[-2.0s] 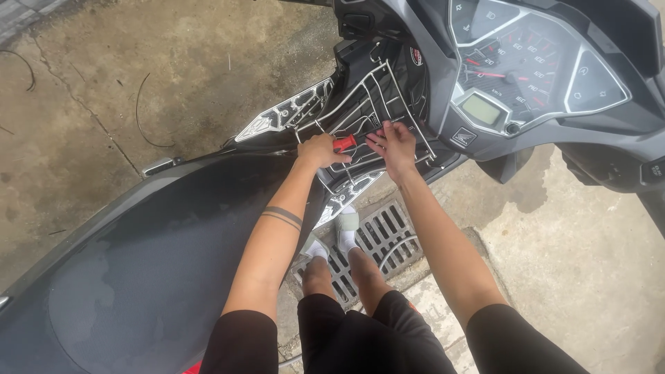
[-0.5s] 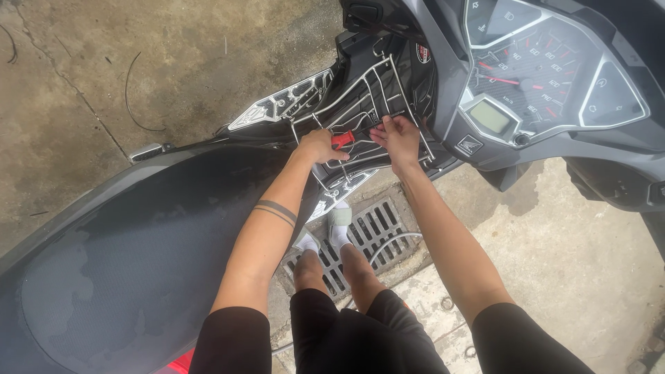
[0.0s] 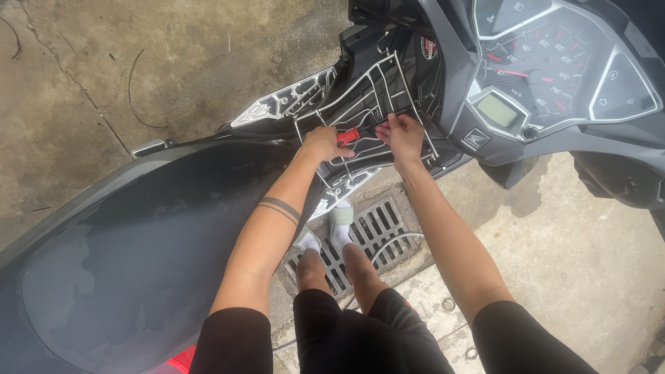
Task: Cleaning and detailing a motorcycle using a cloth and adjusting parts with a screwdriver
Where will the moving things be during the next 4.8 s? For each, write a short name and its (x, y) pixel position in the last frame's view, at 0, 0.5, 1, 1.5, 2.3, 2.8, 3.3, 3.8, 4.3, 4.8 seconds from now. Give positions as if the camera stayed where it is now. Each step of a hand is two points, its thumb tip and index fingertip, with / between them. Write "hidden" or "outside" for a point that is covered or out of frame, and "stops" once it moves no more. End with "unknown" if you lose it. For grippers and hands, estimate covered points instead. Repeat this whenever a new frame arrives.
red-handled screwdriver: (361, 132) (354, 142) (364, 149) (364, 151) (415, 120) (395, 113) (377, 118) (380, 110) (407, 144) outside
left hand: (352, 153)/(334, 144) (346, 154)/(334, 146) (339, 165)/(333, 165) (345, 166)/(337, 159) (353, 160)/(345, 161) (349, 140)/(337, 146) (346, 154)/(339, 156) (354, 148)/(342, 146) (359, 166)/(348, 159) (349, 234)/(338, 220)
right hand: (392, 115)/(387, 119) (349, 130)/(349, 138) (346, 138)/(354, 138) (348, 137)/(347, 136) (355, 144)/(355, 133) (351, 132)/(351, 127) (350, 128)/(349, 125) (353, 133)/(351, 127) (355, 144)/(354, 137) (341, 208)/(341, 197)

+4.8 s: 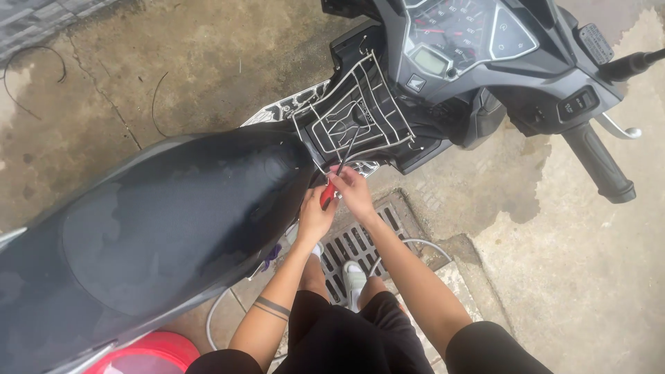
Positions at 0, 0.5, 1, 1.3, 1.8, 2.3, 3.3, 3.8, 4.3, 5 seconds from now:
red-handled screwdriver: (338, 173) (332, 263) (288, 297) (272, 290) (260, 303) (253, 304) stops
purple cloth: (272, 255) (272, 255) (272, 255) (272, 255) (267, 261) (262, 282) outside outside outside (191, 306)
left hand: (338, 198)/(328, 189) (339, 279)/(334, 274) (298, 297)/(291, 294) (281, 291)/(275, 289) (264, 297)/(256, 297) (251, 295)/(251, 291) outside outside outside (192, 305)/(159, 334)
right hand: (330, 175)/(331, 167) (328, 268)/(324, 260) (287, 291)/(282, 286) (275, 279)/(265, 276) (274, 268)/(269, 270) (266, 280)/(261, 273) outside outside outside (78, 353)/(42, 354)

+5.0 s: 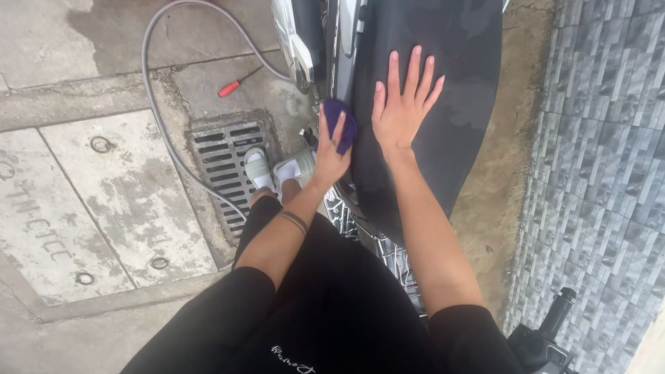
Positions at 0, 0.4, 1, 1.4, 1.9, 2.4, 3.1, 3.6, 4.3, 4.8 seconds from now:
purple cloth: (339, 124) (341, 181) (336, 107) (349, 62) (352, 21) outside outside outside outside outside
left hand: (348, 138)/(342, 111) (349, 175)/(329, 160) (349, 114)/(331, 95) (366, 53)/(337, 20) (375, 18)/outside outside outside outside outside outside
right hand: (381, 81)/(394, 51) (384, 91)/(391, 62) (388, 98)/(396, 71) (393, 98)/(400, 73) outside outside outside outside stops

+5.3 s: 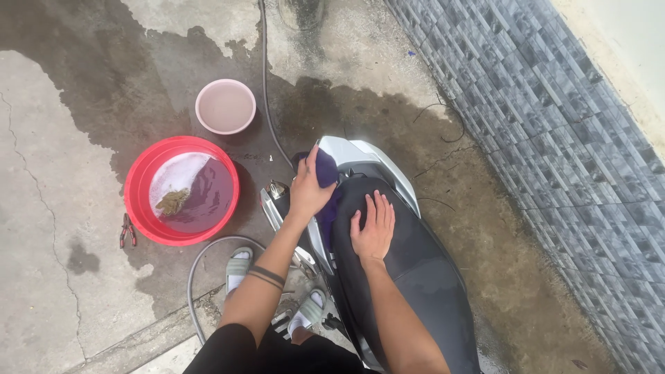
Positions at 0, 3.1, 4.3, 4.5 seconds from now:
purple cloth: (321, 177) (308, 219) (331, 186) (335, 181)
left hand: (335, 187)/(314, 146) (306, 216)/(292, 221) (310, 199)/(328, 202) (333, 176)/(331, 181)
right hand: (359, 212)/(368, 196) (348, 188)/(355, 188) (317, 197)/(336, 182) (340, 179)/(341, 166)

